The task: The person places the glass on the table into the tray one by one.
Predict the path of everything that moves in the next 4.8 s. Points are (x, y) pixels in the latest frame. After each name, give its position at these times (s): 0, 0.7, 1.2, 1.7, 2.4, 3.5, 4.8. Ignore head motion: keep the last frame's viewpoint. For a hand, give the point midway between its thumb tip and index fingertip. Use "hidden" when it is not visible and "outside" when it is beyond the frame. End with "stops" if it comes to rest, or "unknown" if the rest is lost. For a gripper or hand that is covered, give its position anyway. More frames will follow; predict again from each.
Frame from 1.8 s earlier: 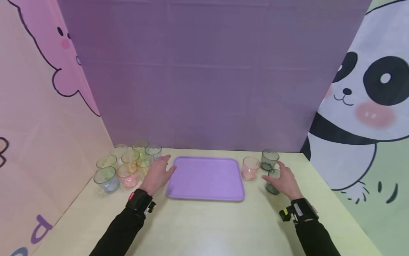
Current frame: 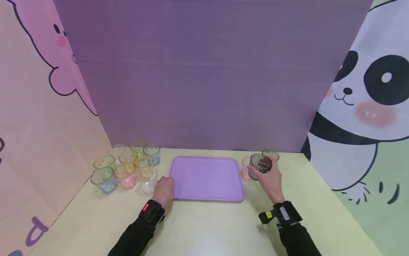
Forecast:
dark gray glass cup: (259, 166) (233, 162) (225, 161) (228, 159) stops
right hand: (258, 161) (233, 158) (226, 157) (229, 155) (232, 153) (230, 145) (249, 151)

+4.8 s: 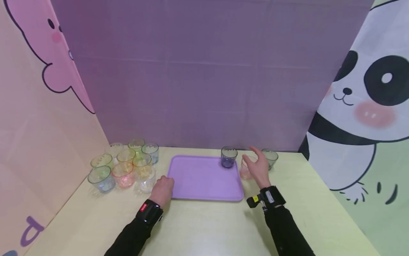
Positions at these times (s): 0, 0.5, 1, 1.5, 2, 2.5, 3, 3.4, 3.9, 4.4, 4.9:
pink glass cup: (246, 169) (246, 169) (246, 169) (248, 167) (249, 168) (249, 168) (246, 168) (241, 169) (234, 170) stops
right hand: (248, 151) (253, 157) (252, 160) (251, 161) (251, 163) (249, 162) (244, 161) (238, 164) (233, 165) stops

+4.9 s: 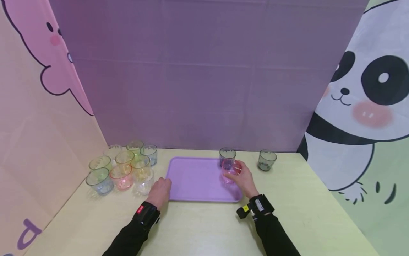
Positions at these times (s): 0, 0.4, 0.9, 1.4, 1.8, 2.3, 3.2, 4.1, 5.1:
dark gray glass cup: (267, 160) (267, 160) (267, 160) (267, 160) (267, 160) (266, 159) (264, 161) (253, 175) (239, 181)
right hand: (231, 167) (232, 166) (242, 158) (259, 156) (270, 155) (269, 153) (266, 154) (252, 168) (237, 177)

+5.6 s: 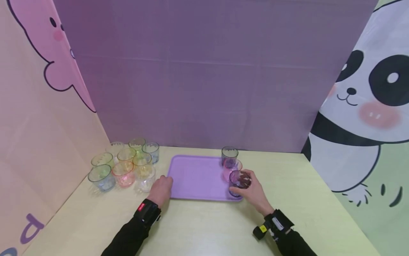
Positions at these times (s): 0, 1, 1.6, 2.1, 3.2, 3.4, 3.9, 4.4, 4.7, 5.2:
clear glass cup: (146, 178) (146, 178) (146, 178) (146, 178) (146, 178) (147, 177) (150, 178) (158, 175) (168, 168) (186, 158)
left hand: (169, 186) (169, 186) (169, 186) (169, 187) (152, 171) (152, 173) (153, 177) (165, 171) (171, 164) (191, 154)
right hand: (237, 180) (235, 181) (250, 170) (245, 185) stops

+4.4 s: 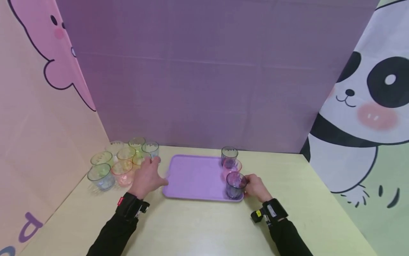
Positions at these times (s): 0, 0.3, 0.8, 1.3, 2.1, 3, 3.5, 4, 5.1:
clear glass cup: (158, 174) (168, 167) (186, 157) (202, 153) (211, 154) stops
left hand: (165, 170) (171, 163) (191, 154) (207, 149) (214, 152) (214, 154) (212, 156) (203, 159) (174, 157)

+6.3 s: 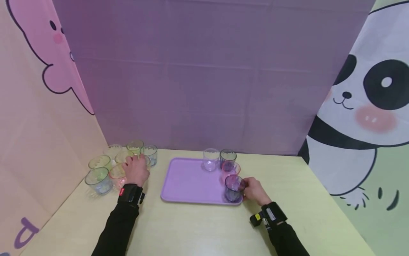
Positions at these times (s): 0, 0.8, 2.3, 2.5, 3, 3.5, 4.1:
yellow glass cup: (142, 166) (155, 168) (198, 170) (202, 170) (208, 170) stops
left hand: (144, 164) (159, 164) (203, 164) (207, 163) (212, 165) stops

